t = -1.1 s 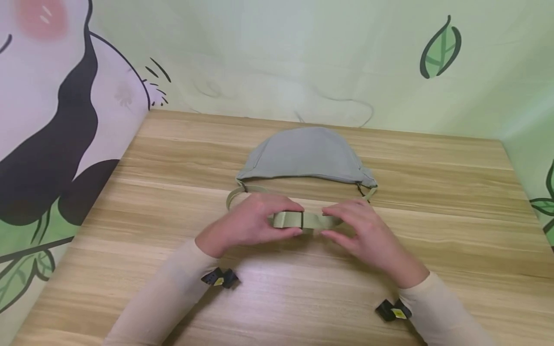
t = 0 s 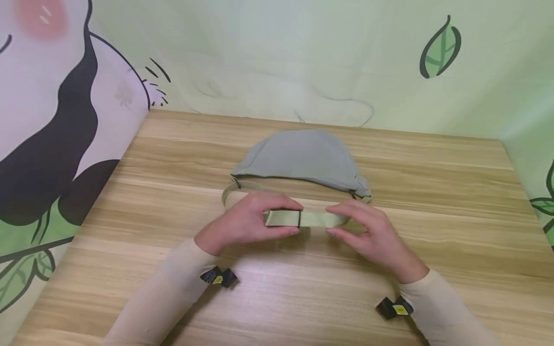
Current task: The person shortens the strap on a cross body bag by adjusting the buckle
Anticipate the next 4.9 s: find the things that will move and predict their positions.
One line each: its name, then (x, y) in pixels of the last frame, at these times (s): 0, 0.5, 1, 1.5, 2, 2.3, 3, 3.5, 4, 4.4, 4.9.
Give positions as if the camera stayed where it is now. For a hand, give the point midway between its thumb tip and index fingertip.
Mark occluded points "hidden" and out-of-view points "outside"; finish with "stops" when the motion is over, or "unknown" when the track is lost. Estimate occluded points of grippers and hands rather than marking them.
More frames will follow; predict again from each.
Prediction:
left hand: (295, 219) (302, 219) (304, 219) (304, 222) (303, 220) (303, 222) (287, 218) (262, 208) (258, 208) (267, 212) (303, 221)

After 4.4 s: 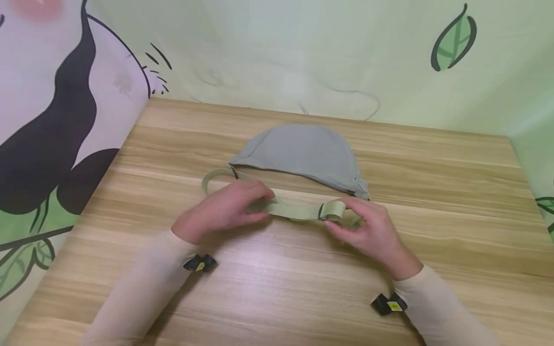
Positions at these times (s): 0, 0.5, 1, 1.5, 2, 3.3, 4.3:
left hand: (269, 206) (306, 216) (298, 215) (280, 209) (266, 206) (312, 216) (305, 213)

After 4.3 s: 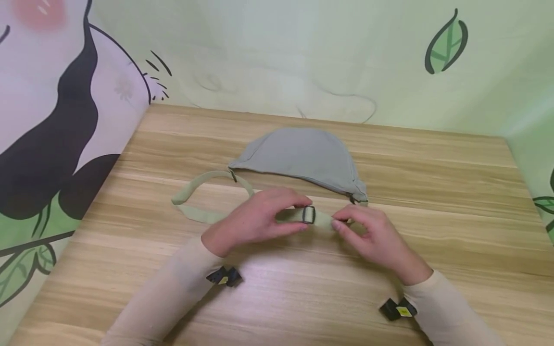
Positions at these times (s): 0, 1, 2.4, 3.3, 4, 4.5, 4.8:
right hand: (325, 220) (324, 214) (316, 217) stops

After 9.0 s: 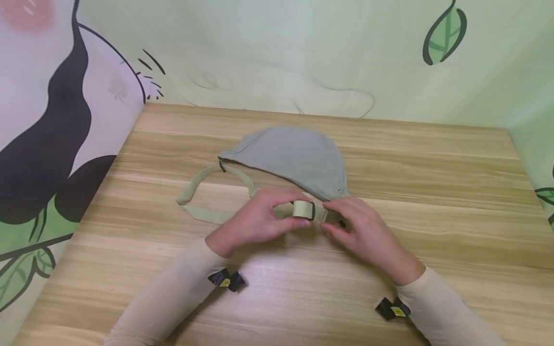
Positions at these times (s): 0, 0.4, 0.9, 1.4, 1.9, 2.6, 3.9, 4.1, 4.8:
left hand: (306, 215) (304, 215) (308, 217) (312, 218) (304, 215) (298, 215) (260, 206) (265, 208) (271, 207)
right hand: (316, 214) (315, 213) (314, 216) (314, 217) (319, 215) (315, 217) (326, 218) (327, 218) (341, 214)

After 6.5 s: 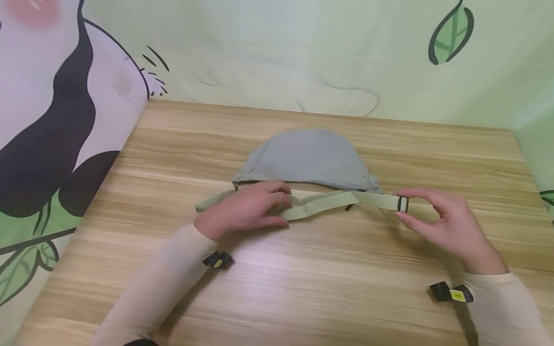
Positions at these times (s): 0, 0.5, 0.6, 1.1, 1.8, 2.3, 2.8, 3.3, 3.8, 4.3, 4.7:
left hand: (285, 213) (284, 207) (283, 204) (270, 200) (245, 195) (231, 182) (226, 181) (224, 181) (231, 179) (236, 186) (239, 190)
right hand: (386, 206) (388, 205) (388, 205) (400, 199) (427, 194) (435, 196) (437, 200) (442, 200) (432, 195) (401, 209) (389, 220)

